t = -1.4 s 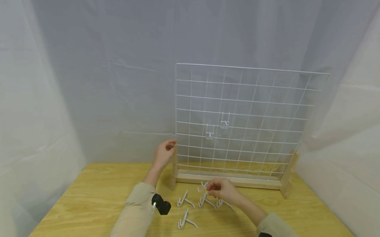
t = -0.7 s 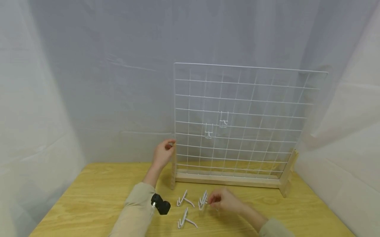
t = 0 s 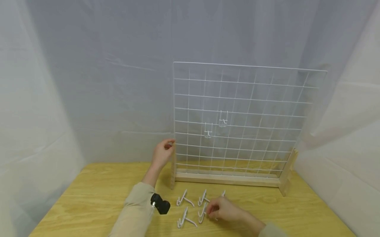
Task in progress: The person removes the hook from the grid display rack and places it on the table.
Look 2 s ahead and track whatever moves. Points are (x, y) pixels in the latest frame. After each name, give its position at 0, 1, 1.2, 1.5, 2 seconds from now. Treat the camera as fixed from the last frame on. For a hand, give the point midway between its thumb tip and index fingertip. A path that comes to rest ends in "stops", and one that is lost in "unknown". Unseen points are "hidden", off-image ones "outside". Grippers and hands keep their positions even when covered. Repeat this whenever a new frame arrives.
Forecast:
right hand: (203, 212) (203, 216) (203, 216) (203, 217) (206, 204)

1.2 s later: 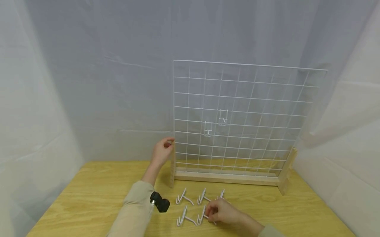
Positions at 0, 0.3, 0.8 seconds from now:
right hand: (202, 215) (203, 215) (205, 202)

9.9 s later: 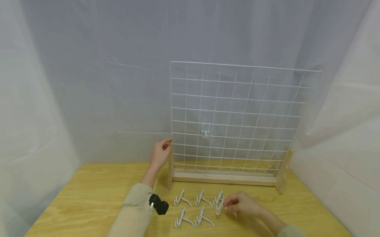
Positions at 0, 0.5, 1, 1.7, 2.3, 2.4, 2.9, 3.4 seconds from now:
white display hook: (221, 207) (221, 212) (221, 213) stops
right hand: (219, 205) (219, 210) (218, 212) (219, 212) (221, 208) (221, 207) (222, 198) (221, 188)

